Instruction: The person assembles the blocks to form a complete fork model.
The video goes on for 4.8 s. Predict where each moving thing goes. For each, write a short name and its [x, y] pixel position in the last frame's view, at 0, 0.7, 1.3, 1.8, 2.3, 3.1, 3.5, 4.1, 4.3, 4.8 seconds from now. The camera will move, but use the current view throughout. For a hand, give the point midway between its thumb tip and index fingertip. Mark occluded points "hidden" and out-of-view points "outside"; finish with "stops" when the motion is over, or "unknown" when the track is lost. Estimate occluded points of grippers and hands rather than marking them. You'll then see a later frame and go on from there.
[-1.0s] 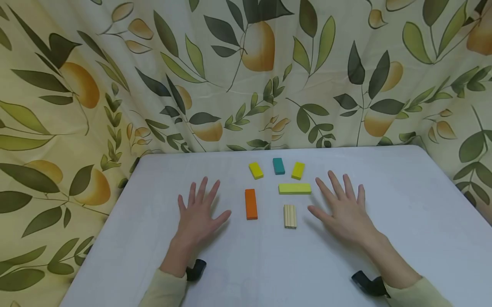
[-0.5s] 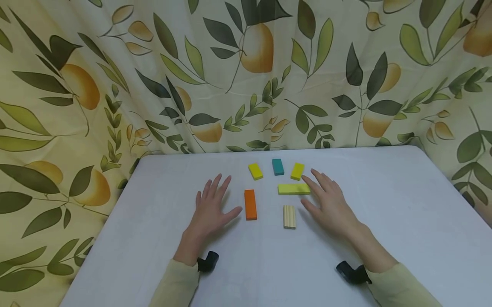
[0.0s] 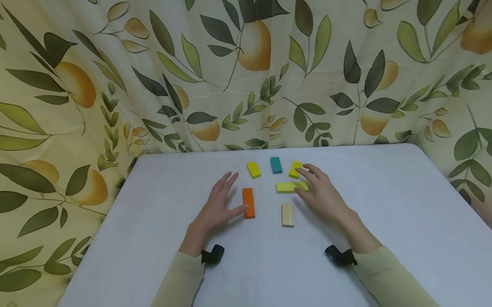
orange block: [248, 203] [248, 203] [248, 203] [249, 203] [252, 203] [263, 205] [267, 205] stops
long pale yellow block: [292, 188] [292, 188] [292, 187] [291, 187] [289, 185] [275, 183] [270, 183] stops
left hand: [252, 189] [258, 196] [258, 205] [259, 204] [262, 205] [273, 207] [277, 207] [277, 208] stops
right hand: [305, 180] [305, 185] [309, 188] [308, 188] [306, 187] [291, 183] [287, 183] stops

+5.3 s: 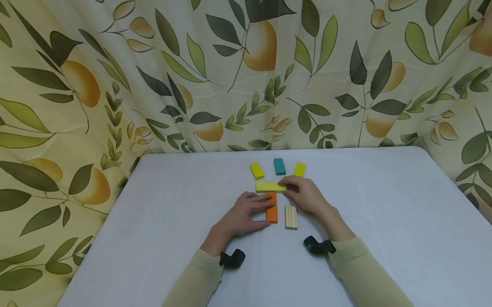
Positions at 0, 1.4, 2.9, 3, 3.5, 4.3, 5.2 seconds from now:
left hand: [281, 213] [281, 212] [281, 212] [282, 212] [274, 202] [279, 194] [282, 199]
right hand: [290, 188] [290, 189] [290, 189] [290, 189] [294, 186] [295, 198] [299, 219]

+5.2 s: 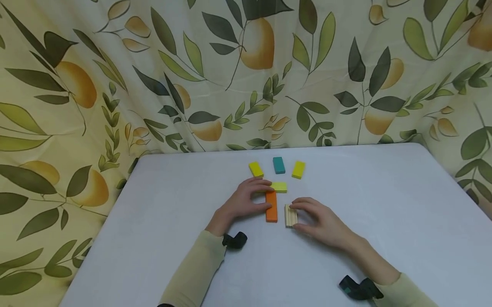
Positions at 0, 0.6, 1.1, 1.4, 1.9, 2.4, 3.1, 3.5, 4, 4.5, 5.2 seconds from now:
striped natural wood block: [291, 216] [291, 216] [289, 216] [286, 217] [281, 222] [275, 228] [274, 233] stops
right hand: [300, 217] [298, 218] [296, 219] [294, 221] [289, 226] [284, 233] unknown

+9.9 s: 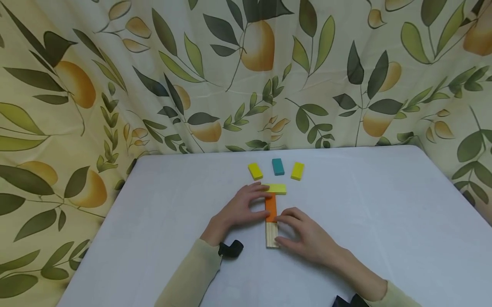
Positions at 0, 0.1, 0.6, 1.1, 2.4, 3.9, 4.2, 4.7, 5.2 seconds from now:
short yellow block: [298, 171] [298, 171] [298, 171] [298, 171] [297, 171] [290, 173] [289, 174] stops
right hand: [283, 230] [284, 228] [291, 209] [300, 184] [305, 172] [299, 176] [297, 176] stops

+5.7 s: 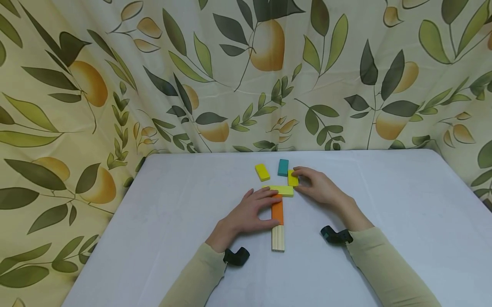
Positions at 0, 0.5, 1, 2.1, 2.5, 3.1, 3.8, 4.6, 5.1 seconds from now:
right hand: [302, 181] [302, 181] [302, 181] [303, 181] [305, 174] [297, 164] [290, 164] [290, 167] [288, 168]

